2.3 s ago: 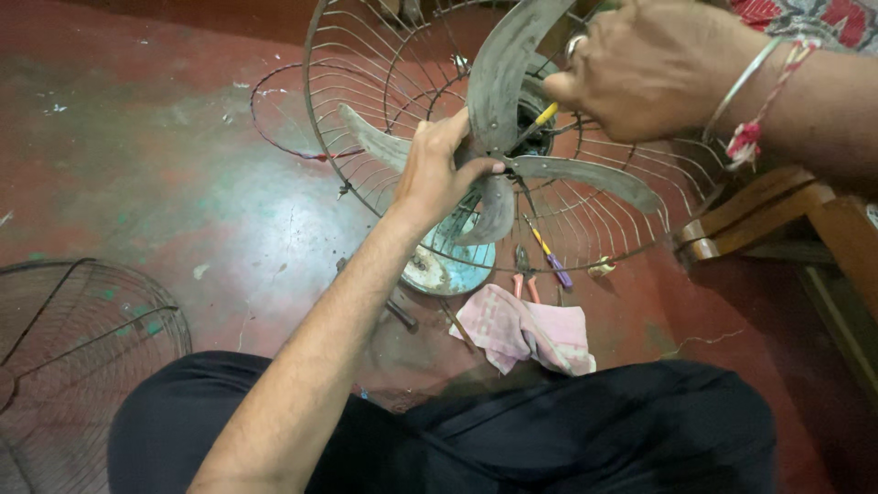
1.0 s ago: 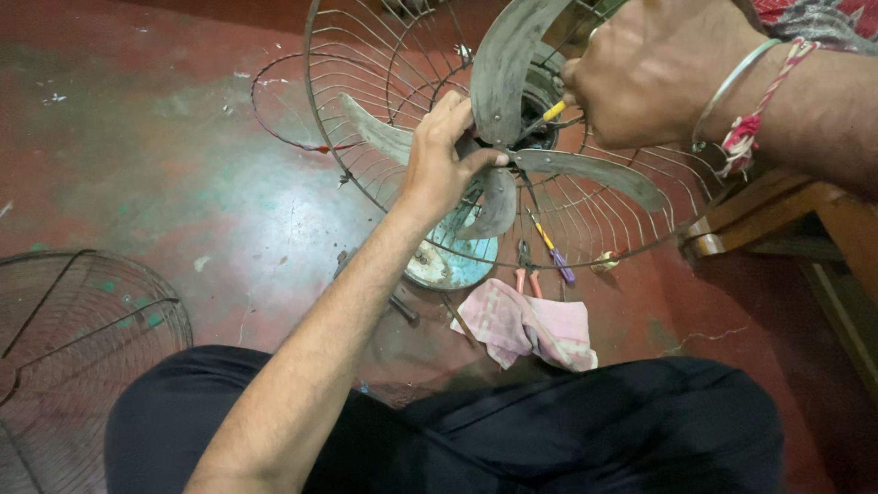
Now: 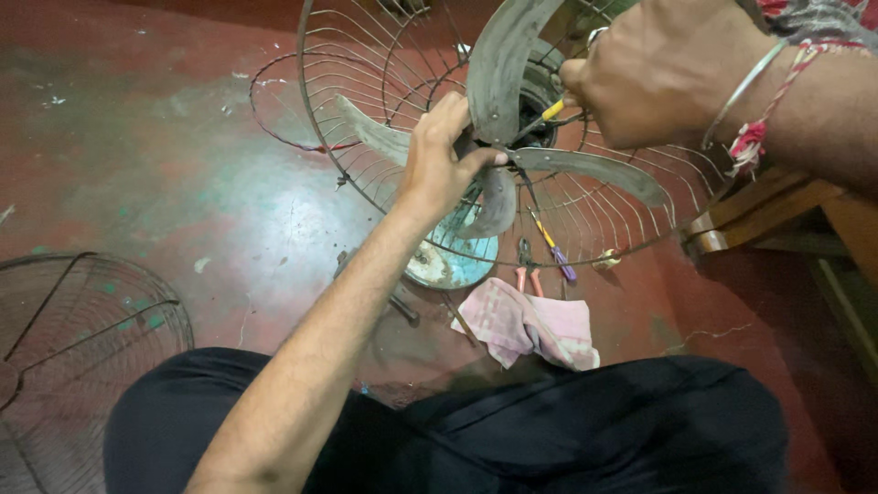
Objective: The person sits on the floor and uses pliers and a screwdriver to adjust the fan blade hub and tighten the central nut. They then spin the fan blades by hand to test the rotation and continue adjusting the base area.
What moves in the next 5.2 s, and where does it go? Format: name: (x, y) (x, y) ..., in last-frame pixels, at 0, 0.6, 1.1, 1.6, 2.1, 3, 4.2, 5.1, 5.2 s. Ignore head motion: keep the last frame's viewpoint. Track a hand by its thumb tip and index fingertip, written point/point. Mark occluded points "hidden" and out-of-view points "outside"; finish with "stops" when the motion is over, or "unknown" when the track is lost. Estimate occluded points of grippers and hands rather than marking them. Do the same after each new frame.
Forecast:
screwdriver with green handle and yellow shaft: (553, 110) (553, 110) (556, 104) (580, 89) (621, 119) (601, 142) (563, 113) (555, 106) (557, 106)
left hand: (500, 159)/(487, 113) (503, 159)/(485, 114) (505, 157)/(488, 110) (501, 162)/(472, 131) (490, 154)/(466, 145) (453, 154)/(431, 191) (506, 164)/(468, 145) (505, 159)/(471, 107) (504, 160)/(471, 106)
right hand: (612, 101)/(606, 77) (589, 96)/(596, 76) (580, 105)/(601, 89) (602, 72)/(629, 72) (652, 128)/(687, 127) (613, 153)/(646, 148) (590, 121)/(615, 92) (601, 92)/(616, 77) (601, 89)/(616, 74)

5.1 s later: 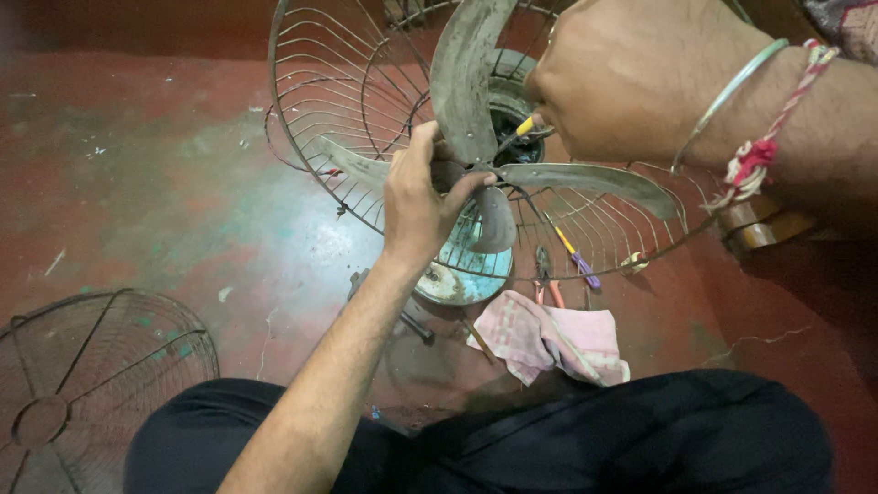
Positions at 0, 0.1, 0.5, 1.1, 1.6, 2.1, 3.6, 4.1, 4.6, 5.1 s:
right hand: (573, 107)/(588, 90) (572, 104)/(587, 87) (579, 109)/(589, 88) (586, 107)/(588, 85) (561, 91)/(545, 58) (575, 87)/(553, 56) (610, 91)/(584, 82) (592, 91)/(555, 88) (569, 88)/(552, 76) (566, 97)/(551, 80)

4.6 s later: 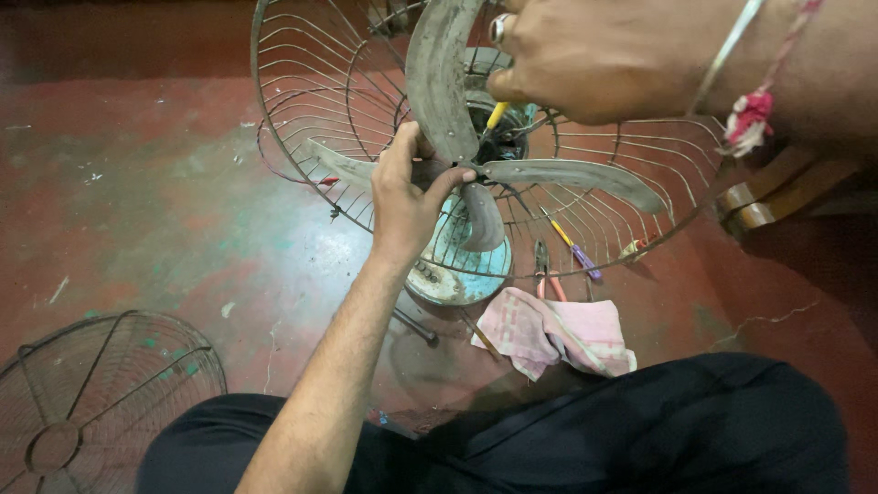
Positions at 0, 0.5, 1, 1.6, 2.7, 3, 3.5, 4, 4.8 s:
screwdriver with green handle and yellow shaft: (497, 115) (493, 117) (493, 119) (494, 117) (499, 119) (502, 119) (506, 119) (511, 124) (512, 125)
left hand: (473, 173)/(435, 141) (468, 169)/(432, 139) (471, 169)/(440, 138) (469, 164)/(439, 138) (471, 167)/(441, 137) (471, 164)/(437, 140) (465, 164)/(432, 145) (480, 164)/(436, 143) (481, 172)/(458, 127)
right hand: (542, 77)/(525, 66) (541, 87)/(524, 71) (542, 94)/(522, 71) (549, 99)/(548, 75) (561, 115)/(573, 81) (558, 127)/(575, 90) (543, 119)/(551, 86) (543, 114)/(559, 101) (552, 113)/(561, 102)

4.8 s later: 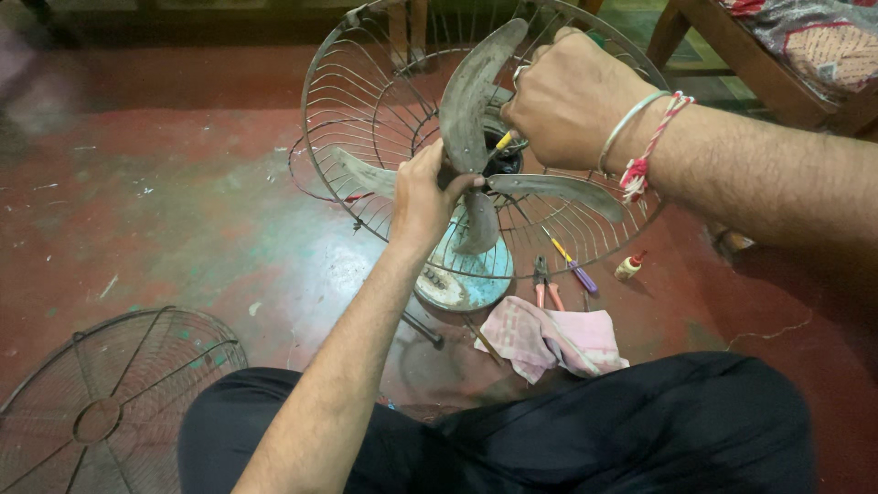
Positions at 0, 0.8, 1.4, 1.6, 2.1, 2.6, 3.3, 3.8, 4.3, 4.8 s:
screwdriver with green handle and yellow shaft: (505, 140) (554, 142) (581, 161) (584, 148) (589, 192) (507, 285) (486, 290) (477, 293) (487, 274) (491, 266)
fan with wire guard and blue base: (483, 159) (483, 159) (491, 165) (492, 162) (492, 168) (487, 169) (485, 173) (490, 180) (487, 181) (480, 176)
small dark metal clip: hidden hidden hidden hidden hidden hidden (407, 239) (407, 239) (407, 239) (393, 228)
left hand: (481, 180)/(462, 142) (459, 168)/(432, 146) (399, 116)/(376, 88) (393, 121)/(377, 100) (412, 184)/(398, 168) (461, 277)/(448, 259) (447, 313)/(433, 264) (453, 307)/(434, 244) (465, 294)/(437, 236) (414, 231)/(397, 227)
right hand: (537, 130)/(544, 122) (559, 151)/(590, 126) (618, 168)/(611, 116) (621, 154)/(612, 108) (594, 172)/(610, 176) (505, 277)/(516, 263) (491, 296)/(488, 268) (475, 302)/(478, 255) (485, 287)/(483, 245) (483, 281)/(493, 241)

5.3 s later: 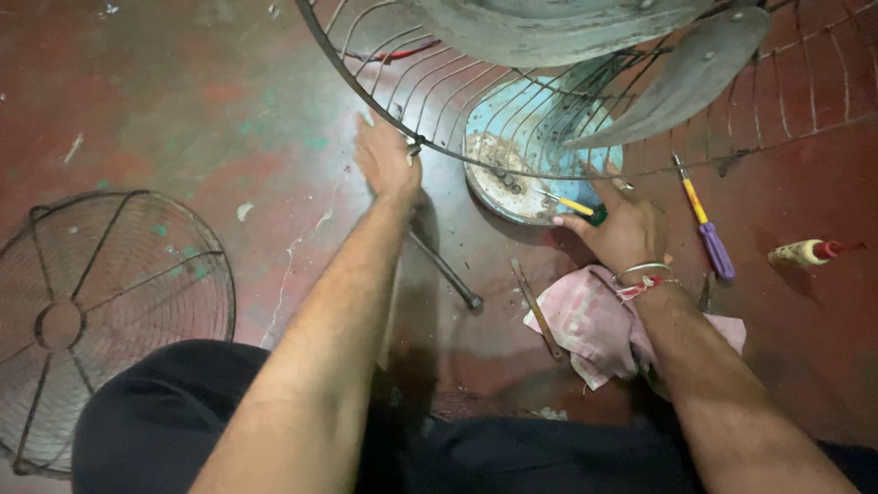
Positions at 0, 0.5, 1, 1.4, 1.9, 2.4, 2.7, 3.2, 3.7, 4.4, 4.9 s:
screwdriver with green handle and yellow shaft: (576, 207) (568, 207) (622, 179) (569, 178) (489, 115) (445, 78) (392, 72) (389, 77) (417, 90) (662, 123) (673, 110)
fan with wire guard and blue base: (599, 62) outside outside outside outside outside outside outside stops
grey four-blade fan propeller: (727, 4) (727, 4) (727, 4) (727, 4) outside outside outside outside outside stops
left hand: (390, 126)/(382, 111) (467, 213)/(457, 166) (518, 199)/(511, 170) (573, 133)/(578, 143) (496, 122)/(509, 125) (450, 94)/outside (393, 78)/outside (402, 79)/outside (426, 84)/(429, 83) (514, 122)/(510, 90) (514, 127)/(508, 97)
right hand: (559, 224)/(585, 168) (575, 229)/(590, 216) (628, 226)/(651, 190) (637, 178)/(657, 152) (546, 244)/(552, 233) (722, 114)/outside (656, 138)/outside (623, 140)/(649, 91) (639, 158)/(719, 61) (654, 188)/(651, 185) (665, 175)/(670, 184)

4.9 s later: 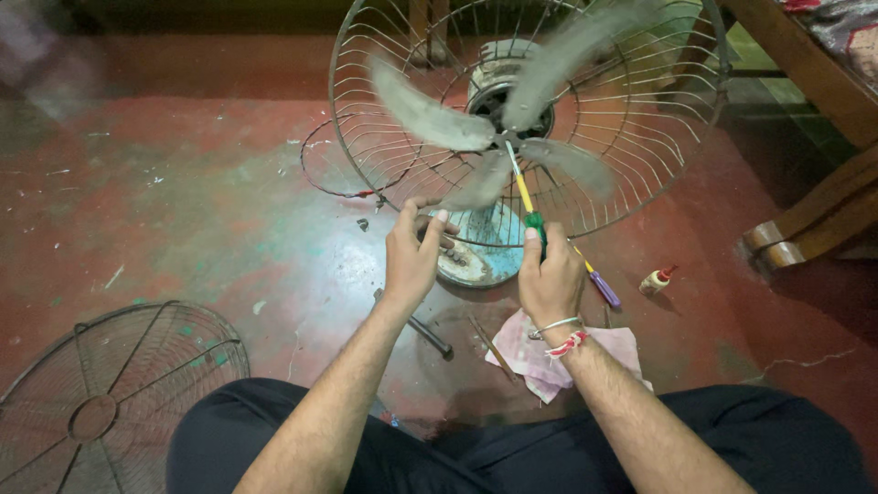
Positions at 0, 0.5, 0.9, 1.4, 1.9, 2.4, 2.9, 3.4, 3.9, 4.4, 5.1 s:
screwdriver with green handle and yellow shaft: (525, 198) (526, 196) (475, 217) (431, 205) (445, 202) (480, 211) (516, 198) (518, 198) (517, 198) (519, 199) (459, 223)
left hand: (442, 216)/(438, 201) (440, 216)/(437, 199) (473, 235)/(475, 218) (440, 208)/(448, 208) (456, 215)/(455, 212) (482, 232)/(473, 216) (477, 236)/(472, 224) (475, 237)/(471, 226) (473, 236)/(471, 226) (469, 233)/(467, 225) (464, 220)/(467, 223)
right hand: (530, 231)/(538, 237) (533, 228)/(539, 233) (490, 251)/(499, 248) (553, 169)/(565, 154) (473, 254)/(477, 254) (481, 263)/(491, 258) (517, 251)/(524, 252) (518, 252)/(528, 253) (518, 252)/(530, 252) (522, 252)/(534, 253) (486, 261)/(502, 245)

